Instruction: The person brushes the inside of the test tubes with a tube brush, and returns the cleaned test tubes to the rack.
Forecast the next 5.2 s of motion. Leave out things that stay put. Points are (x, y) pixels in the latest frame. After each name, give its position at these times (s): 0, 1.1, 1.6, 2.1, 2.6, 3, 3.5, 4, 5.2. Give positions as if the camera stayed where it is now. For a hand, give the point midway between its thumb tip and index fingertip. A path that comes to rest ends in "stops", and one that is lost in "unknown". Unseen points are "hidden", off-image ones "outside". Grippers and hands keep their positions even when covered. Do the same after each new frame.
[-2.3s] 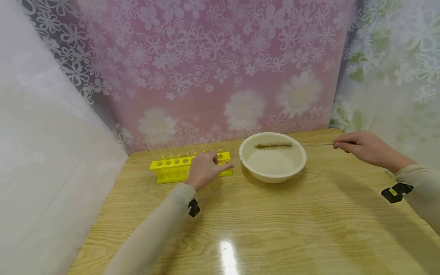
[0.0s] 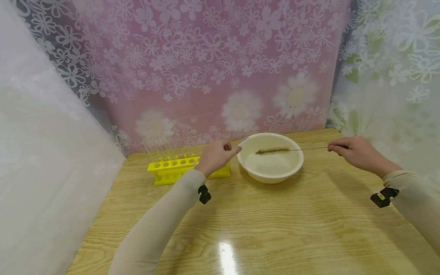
wire test tube brush: (294, 150) (292, 152) (291, 153) (289, 154) (286, 156) (286, 158) (285, 159) (285, 160) (284, 163)
clear glass test tube: (222, 149) (210, 130) (213, 139) stops
left hand: (240, 152) (220, 131) (224, 144) (225, 149) (220, 147) (207, 153) (191, 158) (179, 156) (177, 156)
right hand: (333, 147) (331, 148) (329, 149) (325, 149) (318, 150) (316, 153) (315, 154) stops

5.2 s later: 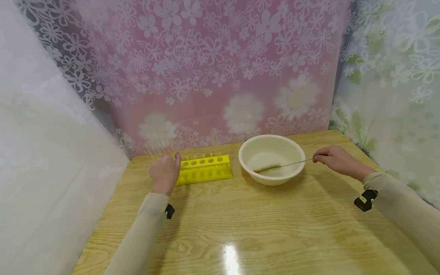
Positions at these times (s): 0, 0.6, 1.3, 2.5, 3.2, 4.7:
wire test tube brush: (286, 165) (283, 161) (284, 158) (285, 156) (285, 157) (284, 152)
clear glass test tube: (168, 150) (167, 151) (167, 147) (166, 136) (183, 139) (215, 168)
left hand: (179, 158) (179, 158) (176, 153) (173, 138) (193, 139) (229, 167)
right hand: (316, 158) (317, 155) (319, 153) (321, 152) (321, 154) (320, 147)

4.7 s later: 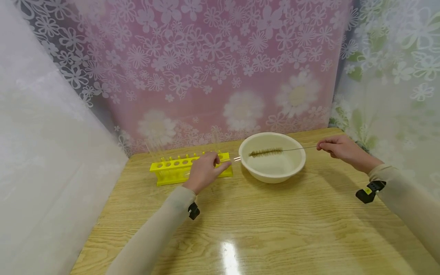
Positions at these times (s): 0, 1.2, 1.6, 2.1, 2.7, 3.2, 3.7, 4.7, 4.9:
wire test tube brush: (285, 150) (281, 151) (282, 152) (282, 152) (279, 154) (268, 159) (260, 161) (239, 167) (234, 168)
clear glass test tube: (215, 166) (217, 167) (219, 166) (219, 166) (219, 167) (223, 169) (223, 169) (227, 170) (227, 170)
left hand: (229, 165) (234, 165) (235, 166) (235, 167) (234, 167) (237, 169) (239, 169) (244, 169) (244, 169)
right hand: (321, 145) (317, 145) (317, 144) (317, 145) (313, 145) (303, 148) (295, 151) (272, 157) (266, 159)

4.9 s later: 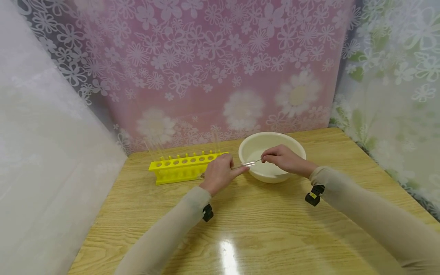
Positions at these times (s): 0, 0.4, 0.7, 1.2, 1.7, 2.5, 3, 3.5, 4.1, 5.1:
right hand: (266, 159) (263, 160) (267, 162) (272, 160) (274, 160) (273, 165) (271, 165) (274, 167) stops

